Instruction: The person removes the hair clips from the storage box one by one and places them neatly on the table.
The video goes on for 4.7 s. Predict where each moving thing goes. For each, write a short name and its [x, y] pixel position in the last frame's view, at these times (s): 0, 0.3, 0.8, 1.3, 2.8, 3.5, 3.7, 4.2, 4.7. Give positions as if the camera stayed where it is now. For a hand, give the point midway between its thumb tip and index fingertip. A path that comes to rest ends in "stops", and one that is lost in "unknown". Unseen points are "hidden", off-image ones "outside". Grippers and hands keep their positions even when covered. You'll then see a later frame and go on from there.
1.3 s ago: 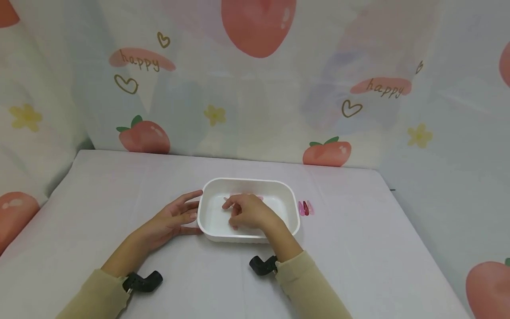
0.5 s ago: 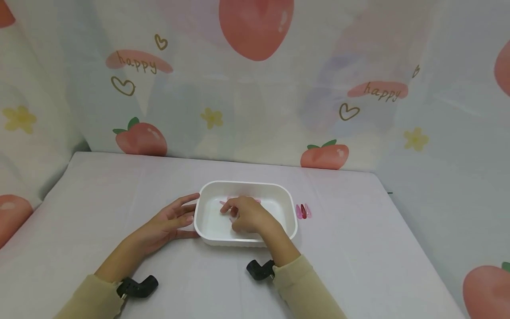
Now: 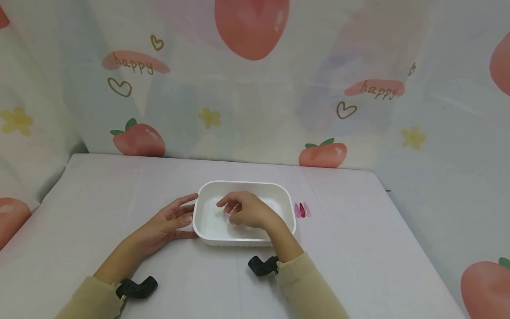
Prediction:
light pink hair clip: [227, 215] [232, 205] [271, 196] [292, 189] [303, 190] [304, 195] [305, 196] [311, 198] [312, 200]
right hand: [236, 212] [240, 203] [277, 194] [298, 186] [310, 186] [311, 192] [312, 193] [318, 194] [319, 196]

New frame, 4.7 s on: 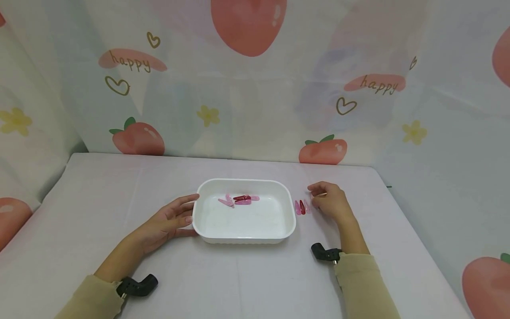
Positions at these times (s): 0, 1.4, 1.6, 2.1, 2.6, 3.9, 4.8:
deep pink hair clip: [243, 202] [243, 202] [243, 202] [243, 202] [243, 202] hidden [249, 188]
right hand: [319, 194] [296, 178] [284, 172] [254, 172] [248, 178] [249, 208] [253, 184]

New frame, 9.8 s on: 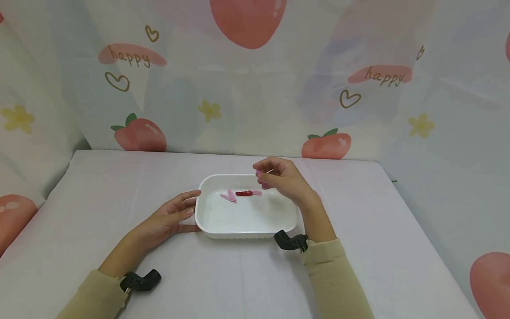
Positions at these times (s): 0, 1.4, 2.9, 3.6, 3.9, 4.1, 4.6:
deep pink hair clip: [261, 177] [261, 177] [323, 180] [324, 194] stops
right hand: [266, 172] [266, 173] [329, 177] [329, 188] [329, 190] [328, 190] [294, 169]

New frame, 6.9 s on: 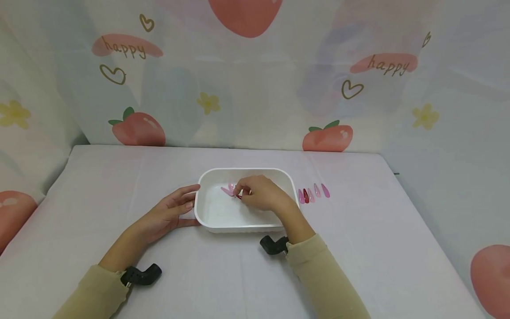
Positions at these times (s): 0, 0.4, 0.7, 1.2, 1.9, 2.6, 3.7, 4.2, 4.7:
dark red hair clip: [241, 196] [241, 195] [241, 197] [241, 198] [242, 197] [245, 190] [248, 186] stops
right hand: [250, 196] [250, 195] [250, 197] [250, 197] [251, 196] [255, 189] [258, 185] stops

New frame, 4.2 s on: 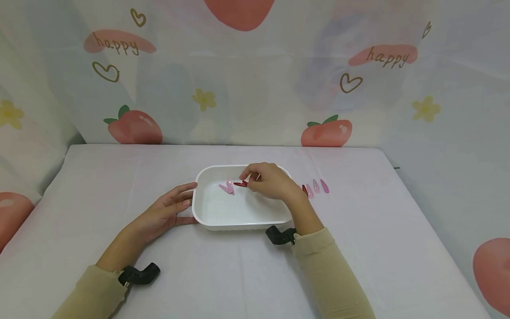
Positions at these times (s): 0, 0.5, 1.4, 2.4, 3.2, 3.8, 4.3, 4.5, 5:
dark red hair clip: [246, 183] [246, 184] [245, 183] [251, 181] [248, 183] [251, 181] [258, 175] [274, 168] [317, 168]
right hand: [257, 182] [256, 182] [256, 182] [260, 179] [258, 181] [261, 180] [267, 173] [278, 164] [323, 161]

